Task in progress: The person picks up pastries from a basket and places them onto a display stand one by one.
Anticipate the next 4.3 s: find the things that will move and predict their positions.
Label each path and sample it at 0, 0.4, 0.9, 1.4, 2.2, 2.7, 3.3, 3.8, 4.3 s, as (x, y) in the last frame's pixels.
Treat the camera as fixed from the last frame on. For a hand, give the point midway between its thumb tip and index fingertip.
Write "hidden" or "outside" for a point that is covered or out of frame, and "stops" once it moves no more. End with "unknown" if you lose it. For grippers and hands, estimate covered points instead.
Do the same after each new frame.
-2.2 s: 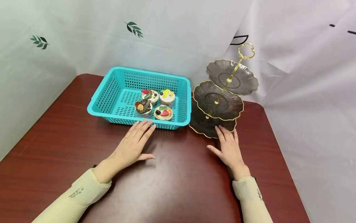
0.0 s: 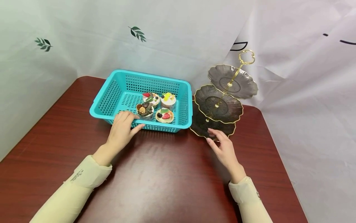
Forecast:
right hand: (206, 135) (202, 132) (193, 126) (184, 118) (173, 114) (166, 116) (161, 117) stops

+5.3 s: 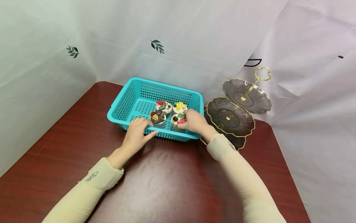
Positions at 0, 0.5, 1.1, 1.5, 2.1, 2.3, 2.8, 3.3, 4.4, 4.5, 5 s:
tan cupcake with strawberry and green leaf: (179, 120) (182, 118) (192, 117) (199, 118) (221, 122) (228, 123) (242, 122) (246, 119) (240, 114) stops
right hand: (177, 122) (180, 118) (189, 118) (197, 118) (219, 123) (228, 124) (243, 124) (247, 117) (242, 108) stops

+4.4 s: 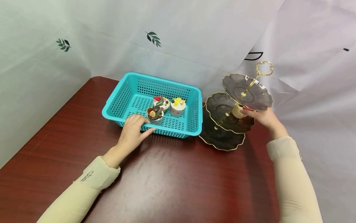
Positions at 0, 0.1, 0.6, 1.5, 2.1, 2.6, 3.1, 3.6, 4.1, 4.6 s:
right hand: (242, 105) (242, 105) (241, 106) (247, 108) (253, 114) (251, 120) (235, 124) (226, 125) (212, 126) (198, 125)

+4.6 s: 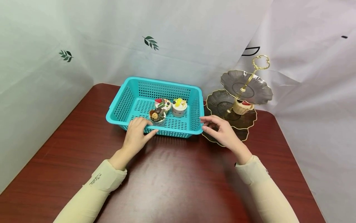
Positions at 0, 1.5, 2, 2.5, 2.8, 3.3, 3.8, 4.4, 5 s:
right hand: (200, 124) (183, 110) (180, 105) (178, 103) (177, 103) (176, 106) stops

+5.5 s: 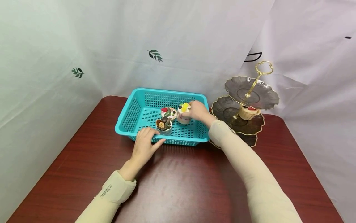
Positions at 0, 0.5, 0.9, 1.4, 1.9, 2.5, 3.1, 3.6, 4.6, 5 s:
pink cupcake with white cream and yellow topping: (185, 113) (184, 114) (185, 116) (188, 118) (194, 117) (210, 112) (218, 112) (226, 111) (229, 110) (229, 110)
right hand: (182, 109) (182, 112) (182, 115) (185, 116) (192, 114) (209, 109) (217, 109) (226, 109) (230, 107) (231, 109)

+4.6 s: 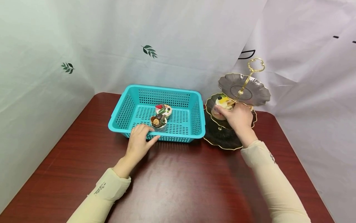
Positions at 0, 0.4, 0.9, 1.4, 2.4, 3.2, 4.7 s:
right hand: (224, 104) (225, 106) (226, 106) (227, 101) (231, 107) (221, 113) (200, 118)

